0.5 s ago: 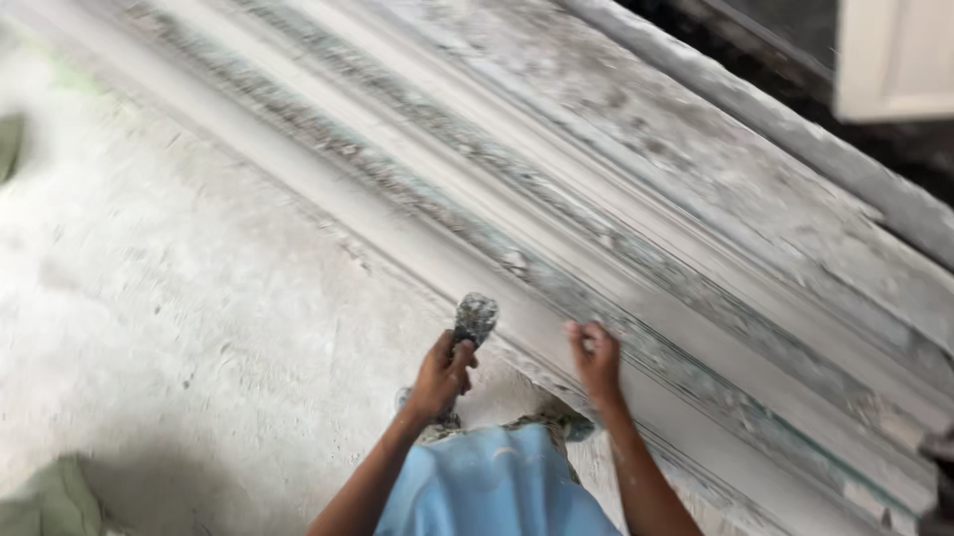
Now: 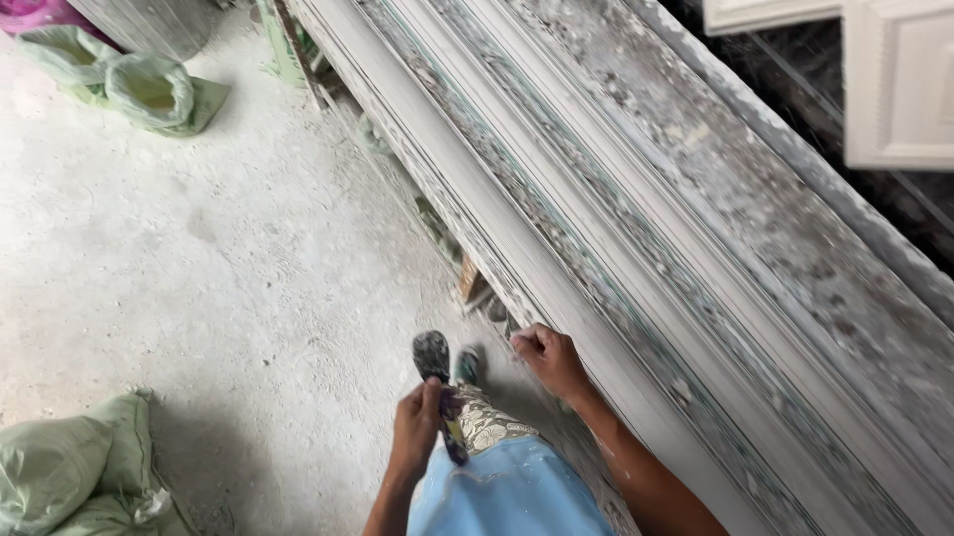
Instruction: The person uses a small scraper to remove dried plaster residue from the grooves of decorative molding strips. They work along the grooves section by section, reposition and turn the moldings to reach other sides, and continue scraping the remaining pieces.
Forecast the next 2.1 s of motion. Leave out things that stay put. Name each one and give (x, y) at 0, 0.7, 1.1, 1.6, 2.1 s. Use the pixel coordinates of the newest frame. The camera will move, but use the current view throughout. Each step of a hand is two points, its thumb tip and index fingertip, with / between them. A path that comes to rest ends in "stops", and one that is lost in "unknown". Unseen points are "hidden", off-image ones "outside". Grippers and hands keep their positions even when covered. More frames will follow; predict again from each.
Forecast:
small plaster-crusted scraper: (441, 395) (444, 149) (474, 44) (507, 40) (487, 32)
left hand: (427, 376)/(447, 391) (439, 142)/(437, 162) (455, 34)/(455, 17) (495, 33)/(496, 33) (472, 29)/(474, 28)
right hand: (514, 338)/(518, 338) (442, 181)/(456, 147) (469, 61)/(483, 47) (503, 37)/(509, 35) (482, 26)/(485, 31)

